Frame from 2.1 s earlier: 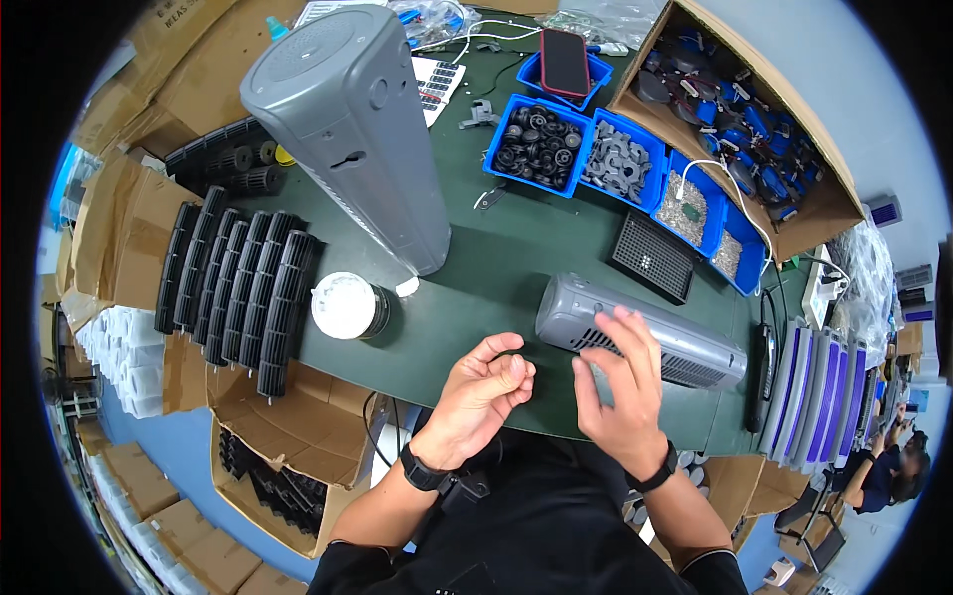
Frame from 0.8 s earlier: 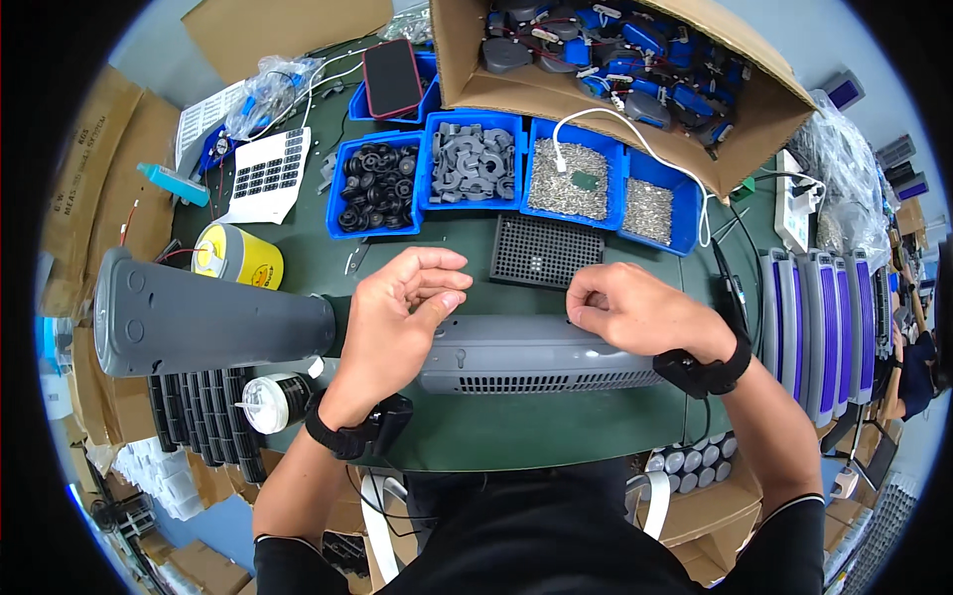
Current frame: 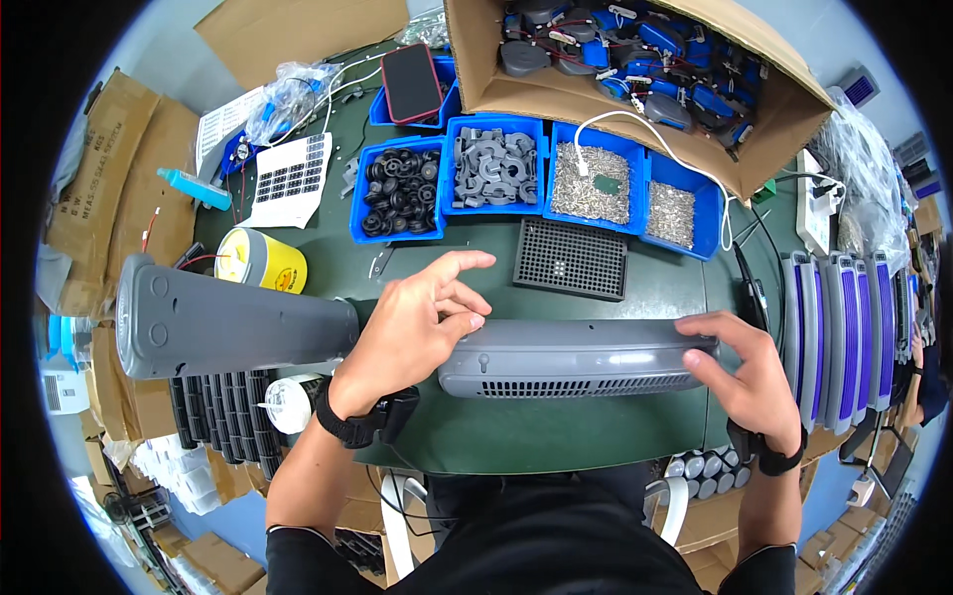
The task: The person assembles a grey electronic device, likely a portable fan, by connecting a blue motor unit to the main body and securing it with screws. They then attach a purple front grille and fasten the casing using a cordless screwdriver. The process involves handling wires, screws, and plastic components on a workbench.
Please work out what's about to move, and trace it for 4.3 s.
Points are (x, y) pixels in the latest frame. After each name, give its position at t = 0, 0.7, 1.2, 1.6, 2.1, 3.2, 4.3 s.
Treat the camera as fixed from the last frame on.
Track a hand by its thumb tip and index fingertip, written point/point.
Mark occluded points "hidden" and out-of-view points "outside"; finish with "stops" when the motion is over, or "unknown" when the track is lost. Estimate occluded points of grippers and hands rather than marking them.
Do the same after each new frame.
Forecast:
black corded electric screwdriver: (752, 302) (752, 302) (752, 302) (752, 302) (752, 302) (752, 302) (776, 312)
left hand: (476, 320)/(487, 262) (463, 316)/(497, 270) (468, 252)/(472, 224) (568, 211)/(580, 204) (570, 203)/(581, 198) (677, 321)/(693, 295) (526, 408)/(516, 321)
right hand: (690, 359)/(687, 333) (741, 389)/(739, 373) (703, 384)/(701, 379) (697, 386)/(700, 383) (696, 387)/(698, 385) (692, 387)/(695, 385) (758, 342)/(787, 305)

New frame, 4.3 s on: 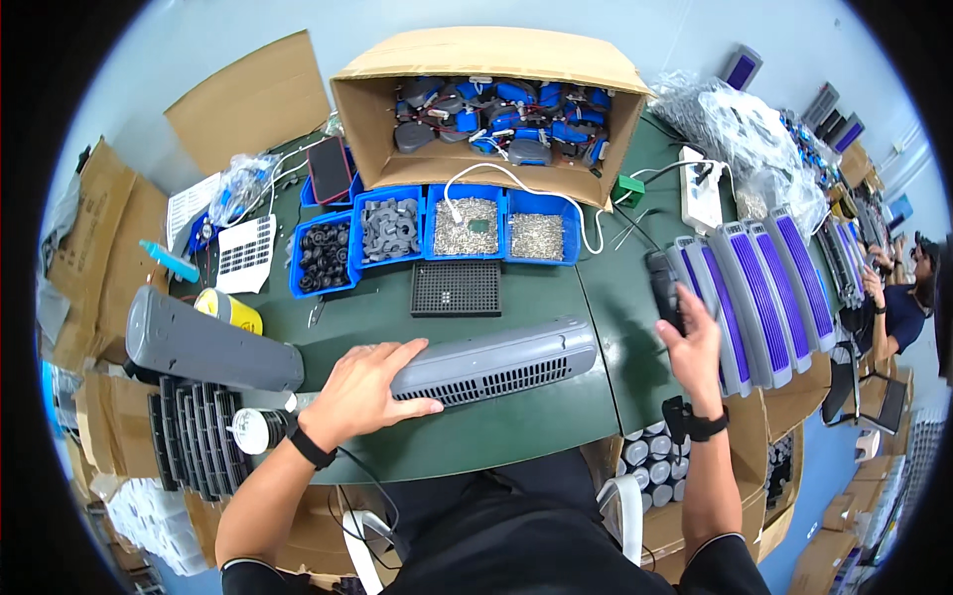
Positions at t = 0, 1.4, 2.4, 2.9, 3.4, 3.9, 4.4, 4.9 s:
grey vented fan housing: (476, 370) (503, 361) (491, 365) (489, 366) (488, 366) (488, 365) (492, 360) (559, 365)
black corded electric screwdriver: (666, 293) (647, 333) (586, 359) (573, 342) (569, 344) (568, 341) (561, 345) (555, 415)
left hand: (435, 413)/(417, 344) (471, 406)/(459, 334) (455, 419)/(441, 345) (453, 418)/(443, 345) (453, 418)/(443, 345) (455, 418)/(445, 344) (457, 416)/(446, 341) (505, 423)/(499, 352)
right hand: (656, 326)/(679, 285) (592, 334)/(618, 319) (538, 351)/(553, 334) (515, 343)/(541, 327) (509, 350)/(533, 333) (509, 344)/(535, 332) (503, 347)/(524, 328) (504, 413)/(519, 391)

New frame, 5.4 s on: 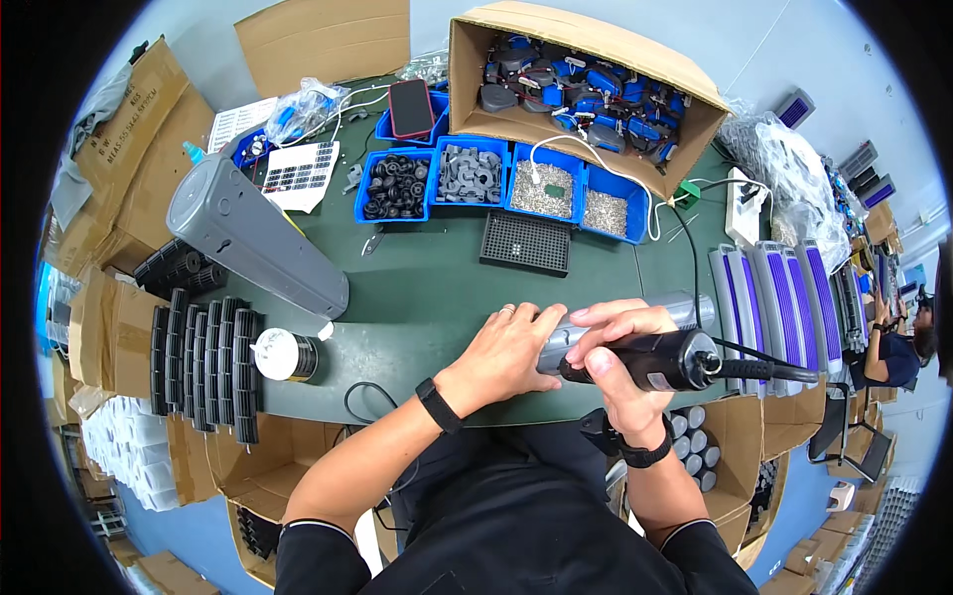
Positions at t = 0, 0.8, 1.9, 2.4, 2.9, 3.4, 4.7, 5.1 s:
grey vented fan housing: (614, 336) (628, 330) (582, 350) (579, 348) (581, 349) (569, 352) (534, 366) (511, 366)
black corded electric screwdriver: (646, 360) (609, 358) (597, 269) (572, 265) (572, 295) (579, 285) (594, 291) (679, 280)
left hand: (552, 380)/(559, 310) (551, 360)/(564, 320) (544, 393)/(516, 304) (544, 394)/(516, 301) (543, 392)/(518, 304) (529, 391)/(507, 305) (513, 407)/(503, 336) (506, 409)/(501, 332)
right hand: (586, 353)/(608, 335) (544, 354)/(566, 337) (541, 266)/(563, 248) (509, 266)/(524, 256) (500, 313)/(527, 277) (514, 304)/(538, 270) (539, 296)/(566, 267) (643, 262)/(658, 249)

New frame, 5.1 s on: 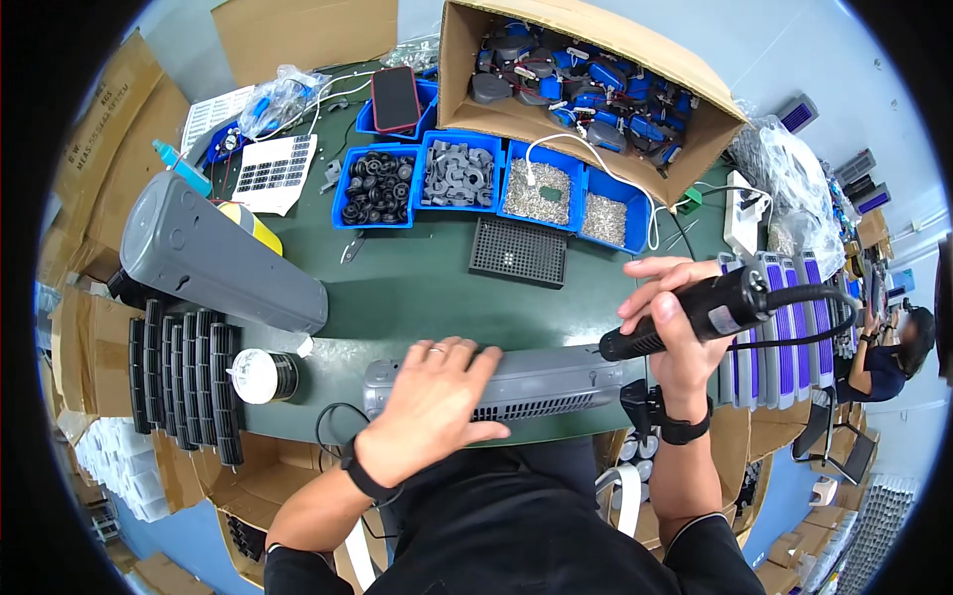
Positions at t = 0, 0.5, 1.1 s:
black corded electric screwdriver: (692, 315) (659, 326) (653, 325)
left hand: (498, 430)/(493, 351) (519, 424)/(513, 352) (521, 423)/(513, 352)
right hand: (655, 295)/(671, 279) (600, 315)/(632, 302) (595, 322)/(624, 305)

